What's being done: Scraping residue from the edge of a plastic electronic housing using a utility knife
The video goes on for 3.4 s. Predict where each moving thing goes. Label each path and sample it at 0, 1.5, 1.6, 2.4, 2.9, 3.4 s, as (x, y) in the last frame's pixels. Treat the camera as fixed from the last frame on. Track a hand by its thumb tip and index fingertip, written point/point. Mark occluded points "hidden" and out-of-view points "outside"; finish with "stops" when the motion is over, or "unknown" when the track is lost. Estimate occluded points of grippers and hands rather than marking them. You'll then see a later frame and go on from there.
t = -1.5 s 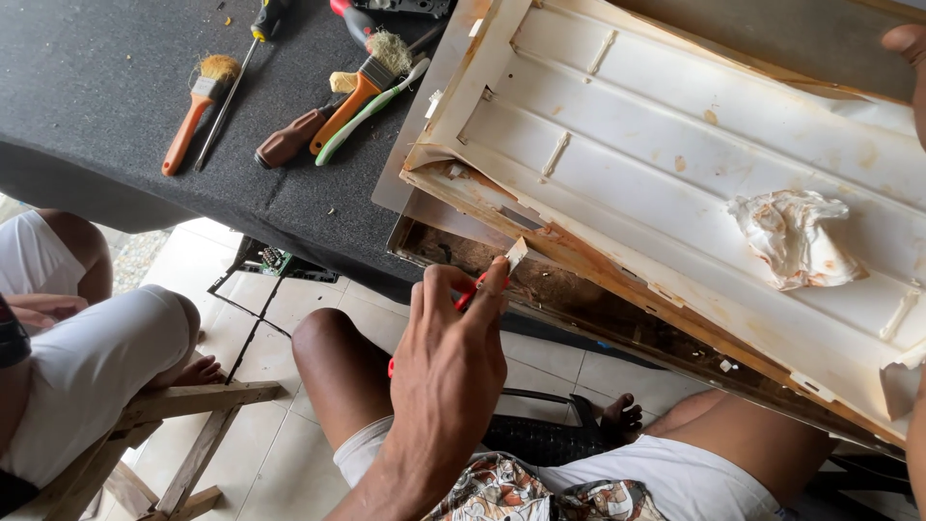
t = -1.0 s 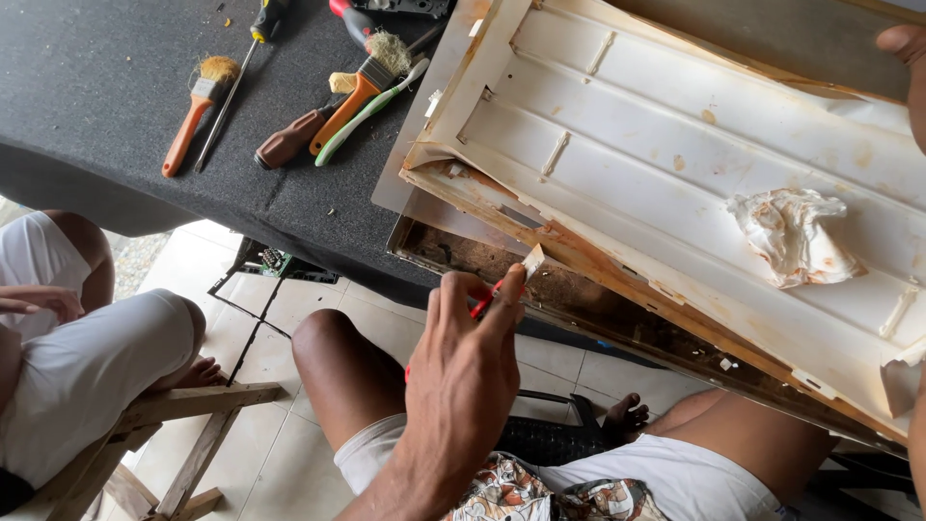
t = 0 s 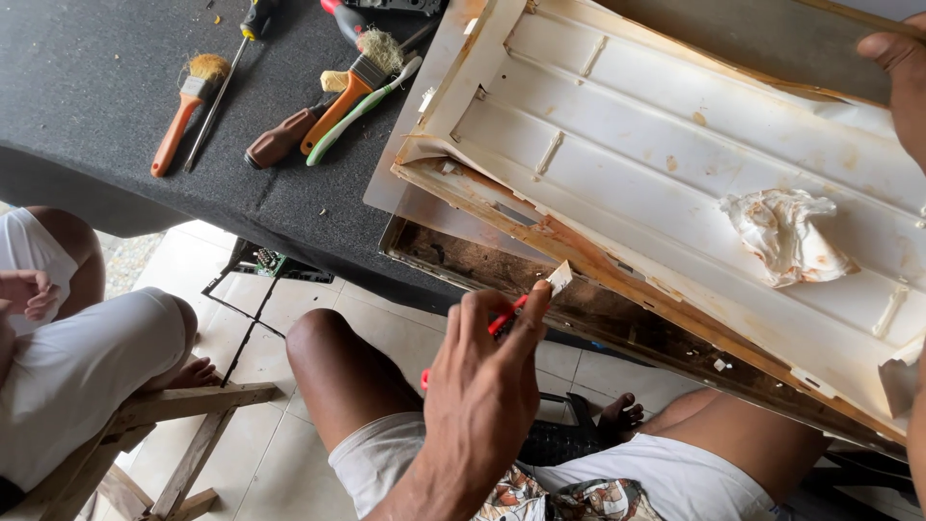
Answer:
red utility knife: (501, 323) (525, 338) (494, 314) (506, 306) (553, 312) (522, 321)
left hand: (523, 337)/(542, 288) (543, 364)/(572, 305) (516, 321)/(537, 277) (513, 311)/(523, 271) (579, 322)/(599, 277) (563, 327)/(572, 281)
right hand: (873, 35)/(890, 48) (881, 38)/(902, 40) (876, 39)/(900, 42) (847, 12)/(878, 1) outside (837, 5)/(891, 33)

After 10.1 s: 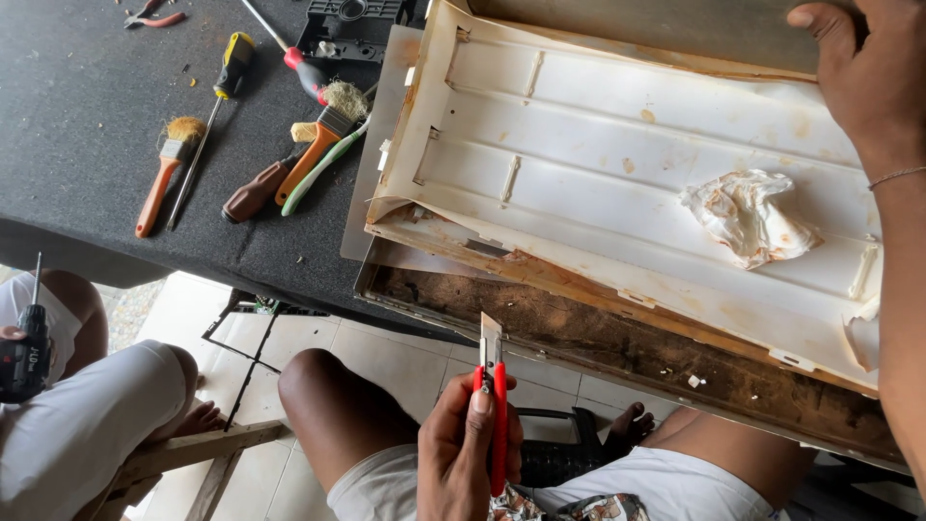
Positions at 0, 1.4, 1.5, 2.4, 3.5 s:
red utility knife: (492, 404) (502, 412) (502, 414) (496, 392) (492, 376)
left hand: (481, 388)/(513, 388) (493, 395)/(506, 453) (500, 398)/(499, 456) (482, 368)/(500, 430) (533, 387)/(493, 357)

